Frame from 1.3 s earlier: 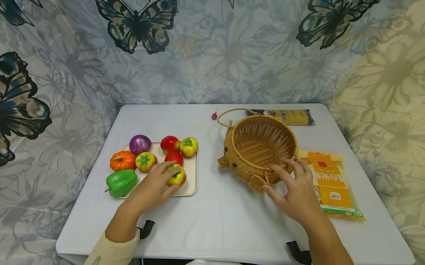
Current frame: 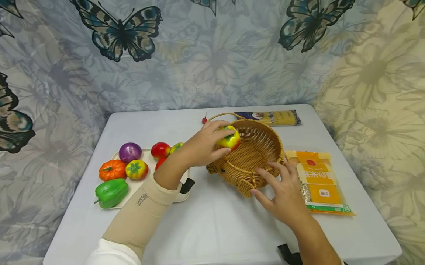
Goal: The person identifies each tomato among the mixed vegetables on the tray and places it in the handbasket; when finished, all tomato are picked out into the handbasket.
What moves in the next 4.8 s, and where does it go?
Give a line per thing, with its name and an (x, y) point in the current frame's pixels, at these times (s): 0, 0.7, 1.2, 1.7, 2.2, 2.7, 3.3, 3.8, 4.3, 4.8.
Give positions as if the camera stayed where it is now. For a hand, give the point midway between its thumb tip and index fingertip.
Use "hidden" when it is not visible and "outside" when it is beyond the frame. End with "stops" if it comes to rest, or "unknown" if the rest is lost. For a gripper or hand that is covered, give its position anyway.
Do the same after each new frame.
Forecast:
red and yellow tomato: (229, 138) (241, 151) (228, 161) stops
left hand: (238, 141) (251, 154) (248, 149) (227, 145) (202, 150) (182, 160) (176, 169) (175, 170) (175, 170) (178, 168)

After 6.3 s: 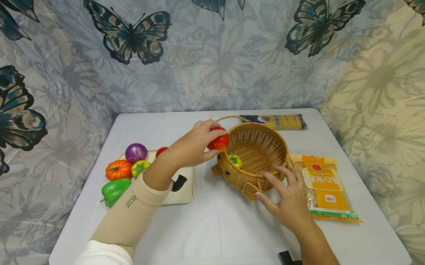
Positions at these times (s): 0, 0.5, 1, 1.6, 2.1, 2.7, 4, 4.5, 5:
red and yellow tomato: (218, 139) (243, 144) (247, 152) (261, 154) stops
left hand: (227, 143) (251, 148) (255, 155) (252, 154) (229, 148) (209, 149) (199, 154) (200, 152) (202, 149)

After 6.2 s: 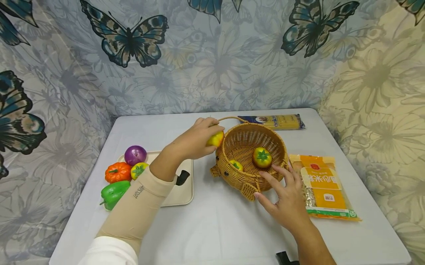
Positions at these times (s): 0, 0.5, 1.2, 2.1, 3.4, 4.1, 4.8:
red and yellow tomato: (214, 138) (234, 138) (241, 151) (249, 146) stops
red and yellow tomato: (165, 153) (165, 153) (165, 153) (165, 153) (172, 156) (170, 157) (176, 152)
left hand: (226, 139) (246, 139) (253, 152) (239, 145) (185, 155) (182, 156) (187, 152)

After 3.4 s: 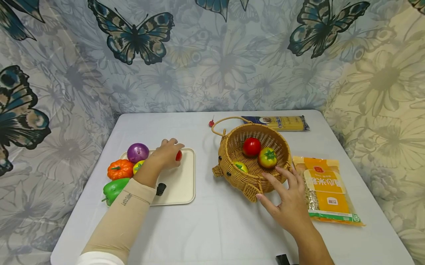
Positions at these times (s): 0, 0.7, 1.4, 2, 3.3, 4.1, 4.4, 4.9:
red and yellow tomato: (175, 155) (174, 156) (179, 151) (192, 145) (237, 142) (249, 151) (239, 155) (236, 154)
left hand: (188, 154) (184, 155) (190, 151) (201, 146) (246, 145) (257, 154) (253, 153) (225, 151)

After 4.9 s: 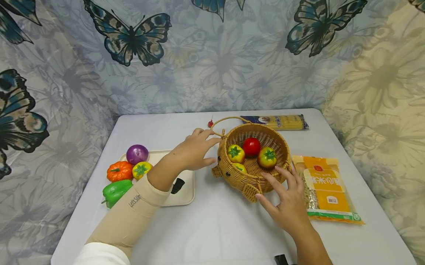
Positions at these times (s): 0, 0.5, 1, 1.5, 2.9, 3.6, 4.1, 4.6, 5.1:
red and yellow tomato: (142, 172) (142, 172) (145, 171) (146, 171) (158, 160) (193, 146) (222, 142) (251, 152) (259, 163)
left hand: (224, 151) (192, 156) (165, 164) (159, 169) (168, 161) (199, 145) (226, 141) (255, 150) (262, 156)

